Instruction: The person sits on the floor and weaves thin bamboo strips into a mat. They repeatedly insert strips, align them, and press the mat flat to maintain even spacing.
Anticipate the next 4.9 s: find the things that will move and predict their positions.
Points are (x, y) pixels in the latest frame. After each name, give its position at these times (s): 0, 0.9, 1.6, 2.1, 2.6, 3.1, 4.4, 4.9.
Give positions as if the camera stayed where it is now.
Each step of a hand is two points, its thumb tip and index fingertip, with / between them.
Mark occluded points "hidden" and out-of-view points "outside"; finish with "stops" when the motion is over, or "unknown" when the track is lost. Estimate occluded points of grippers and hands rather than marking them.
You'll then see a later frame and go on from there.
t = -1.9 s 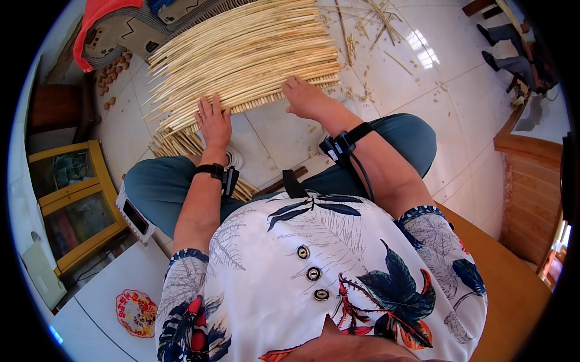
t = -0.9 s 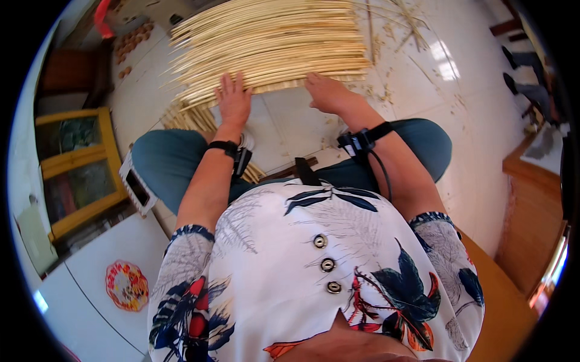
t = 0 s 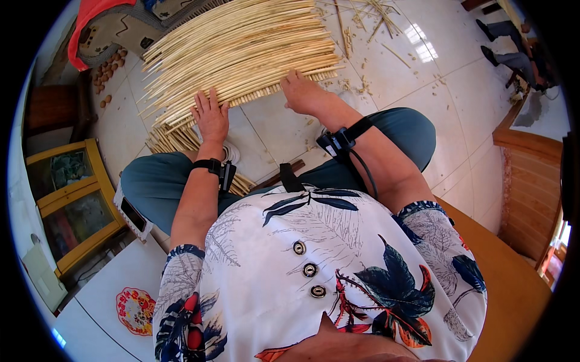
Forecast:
right hand: (287, 100)/(287, 83) (289, 103)/(291, 86) (290, 100)/(288, 79) (289, 101)/(288, 81) (303, 26)/(306, 4) outside outside outside

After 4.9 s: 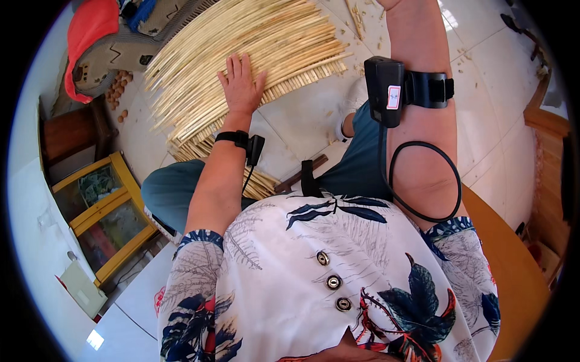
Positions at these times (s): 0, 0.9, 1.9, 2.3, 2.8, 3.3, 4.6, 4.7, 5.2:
mat of thin bamboo strips: (243, 59) (239, 49) (232, 53) (232, 52) (230, 54) (236, 56) (238, 59) (238, 59) (234, 64)
left hand: (264, 72)/(245, 54) (261, 67)/(239, 50) (264, 86)/(246, 67) (267, 80)/(250, 61) (269, 80)/(248, 62) (248, 89)/(228, 72) (273, 105)/(253, 82) stops

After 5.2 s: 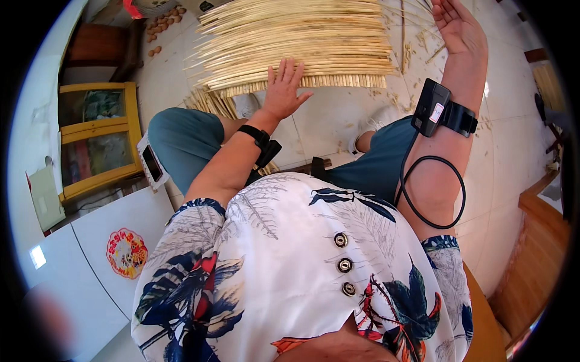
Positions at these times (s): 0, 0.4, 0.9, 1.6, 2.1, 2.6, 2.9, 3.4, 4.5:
mat of thin bamboo strips: (294, 42) (299, 32) (295, 32) (293, 33) (295, 34) (291, 36) (293, 37) (293, 37) (300, 30)
left hand: (311, 92)/(303, 63) (311, 90)/(303, 62) (327, 36)/(315, 14) (329, 31)/(314, 10) (306, 66)/(295, 43) (303, 71)/(290, 46) (295, 67)/(280, 43) (283, 59)/(265, 37) (186, 81)/(162, 71)
right hand: outside (455, 1)/outside (449, 2)/outside outside outside outside outside outside (379, 22)/(372, 26)

